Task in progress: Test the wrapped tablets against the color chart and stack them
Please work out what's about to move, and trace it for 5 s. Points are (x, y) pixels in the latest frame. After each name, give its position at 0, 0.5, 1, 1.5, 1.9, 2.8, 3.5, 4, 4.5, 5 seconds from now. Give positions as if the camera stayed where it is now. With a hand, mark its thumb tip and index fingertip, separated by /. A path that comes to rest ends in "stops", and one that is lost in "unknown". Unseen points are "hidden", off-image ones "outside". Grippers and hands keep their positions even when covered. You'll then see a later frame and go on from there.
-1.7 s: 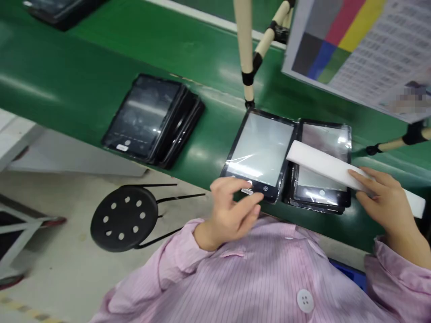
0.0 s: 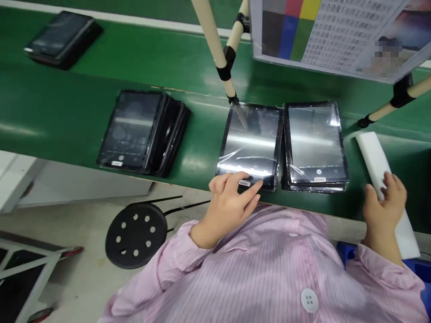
wrapped black tablet: (251, 145) (247, 148) (241, 143) (243, 124) (308, 96) (315, 100) (275, 137) (263, 147) (241, 149) (232, 150)
white foam strip: (387, 193) (391, 201) stops
left hand: (254, 191)/(259, 184) (238, 185)/(220, 148) (214, 147)/(215, 143) (194, 148)/(203, 128) (239, 154)/(232, 110) (291, 181)/(227, 126) (227, 156)/(219, 127) (220, 156)/(216, 135) (223, 139)/(222, 129) (304, 183)/(295, 158)
right hand: (364, 186)/(381, 171) (335, 170)/(343, 153) (348, 161)/(355, 150) (307, 166)/(306, 126) (391, 137)/(335, 122) (385, 142)/(330, 137) (385, 174)/outside (355, 144)/(377, 62) (360, 143)/(349, 137) unknown

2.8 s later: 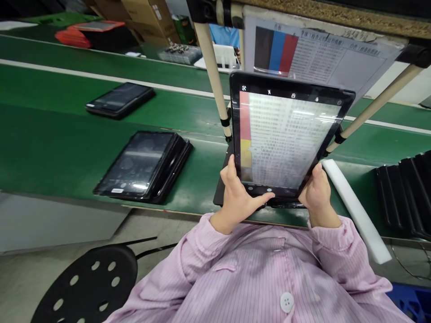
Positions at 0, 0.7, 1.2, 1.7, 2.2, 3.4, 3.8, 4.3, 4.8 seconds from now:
wrapped black tablet: (286, 139) (267, 162) (257, 169) (237, 174) (241, 171) stops
wrapped black tablet: (293, 168) (293, 168) (293, 168) (293, 168) (294, 170) (292, 134) (296, 136) (295, 136) (288, 140)
left hand: (275, 194)/(231, 155) (230, 175)/(223, 157) (223, 177)/(219, 163) (221, 167)/(219, 160) (286, 197)/(278, 179) (279, 190)/(240, 151) (281, 192)/(239, 155) (283, 196)/(236, 158) (244, 182)/(234, 157)
right hand: (317, 161)/(295, 160) (314, 173)/(322, 132) (301, 161)/(306, 125) (319, 165)/(315, 163) unknown

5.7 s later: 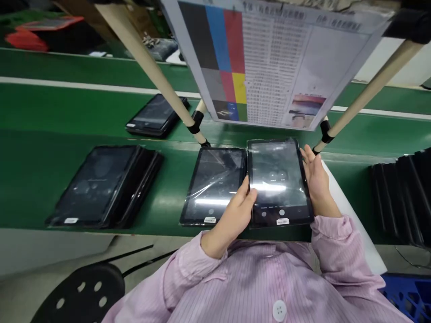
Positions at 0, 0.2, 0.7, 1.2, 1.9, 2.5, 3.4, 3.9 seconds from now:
wrapped black tablet: (214, 186) (214, 186) (214, 186) (214, 186) (214, 186) (214, 186) (225, 201) (328, 210)
wrapped black tablet: (278, 182) (275, 182) (271, 182) (271, 182) (276, 182) (250, 190) (226, 196) (343, 209)
stack of wrapped tablets: (404, 197) (404, 197) (404, 197) (404, 197) (404, 197) (404, 197) (404, 197) outside
left hand: (254, 186)/(250, 174) (256, 195)/(249, 174) (206, 189)/(213, 178) (219, 193)/(225, 185) (261, 198)/(256, 177) (229, 204)/(235, 183) (206, 197)/(202, 180) (314, 195)/(309, 179)
right hand: (320, 152)/(302, 142) (307, 157)/(297, 146) (284, 181)/(273, 172) (295, 185)/(285, 183) (307, 173)/(300, 164) (289, 179)/(283, 161) (252, 197)/(263, 174) (365, 204)/(359, 189)

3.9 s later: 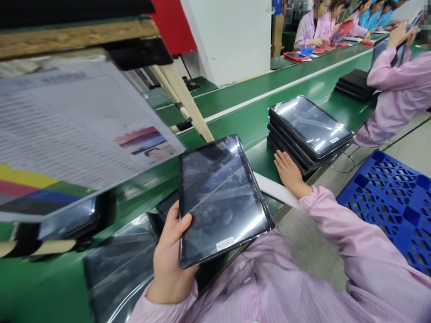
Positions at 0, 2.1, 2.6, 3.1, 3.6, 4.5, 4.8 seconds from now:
wrapped black tablet: (221, 199) hidden hidden (300, 131) stops
wrapped black tablet: (69, 219) (137, 197) (151, 192) (167, 187) (196, 208) (190, 209) (190, 209)
white foam strip: (279, 192) (279, 192) (279, 192) (279, 192) (268, 184) (272, 178) (270, 178)
left hand: (193, 208)/(191, 195) (96, 197)/(88, 196) unknown
right hand: (275, 168)/(267, 160) (155, 196)/(158, 196) unknown

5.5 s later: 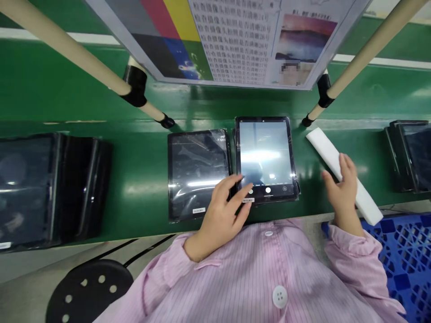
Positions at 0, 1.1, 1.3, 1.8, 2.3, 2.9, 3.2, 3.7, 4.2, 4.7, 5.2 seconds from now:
wrapped black tablet: (265, 159) (275, 166) (262, 158) (246, 121) (240, 123) (230, 124) (220, 117) (213, 124) (217, 120) (195, 194) (251, 186)
white foam strip: (345, 176) (354, 185) stops
left hand: (246, 201)/(253, 185) (251, 182)/(247, 162) (234, 198)/(216, 158) (239, 205)/(121, 186) (236, 209)/(98, 214) (231, 225)/(84, 235) (230, 231)/(80, 232) (227, 238)/(83, 236) (232, 240)/(104, 218) (108, 257)/(120, 194) (181, 220)/(184, 175)
right hand: (320, 173)/(331, 155) (299, 157)/(294, 146) (292, 178)/(310, 147) (310, 167)/(260, 149) (301, 178)/(254, 161) (293, 197)/(250, 162) (289, 210)/(247, 161) (285, 227)/(241, 170) (288, 218)/(249, 164) unknown

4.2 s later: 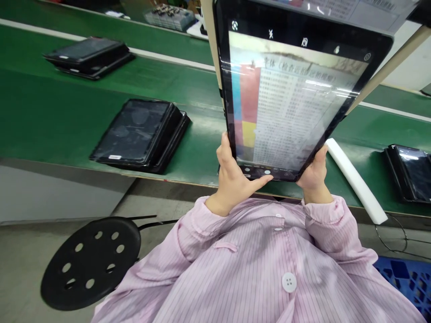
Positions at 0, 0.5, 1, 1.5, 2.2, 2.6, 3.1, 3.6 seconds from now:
wrapped black tablet: (294, 97) (280, 125) (301, 137) (311, 132) (302, 140) (295, 150) stops
left hand: (273, 179)/(224, 132) (233, 143)/(236, 122) (259, 144)/(256, 130) (276, 141)/(272, 130) (279, 137)/(275, 132) (277, 151)/(276, 140) (277, 154)/(275, 142) (279, 160)/(277, 140)
right hand: (325, 139)/(297, 128) (349, 146)/(331, 113) (360, 132)/(360, 96) (326, 133)/(372, 106) (322, 139)/(336, 124) (317, 138)/(314, 135) (326, 138)/(318, 135) (325, 153)/(315, 150)

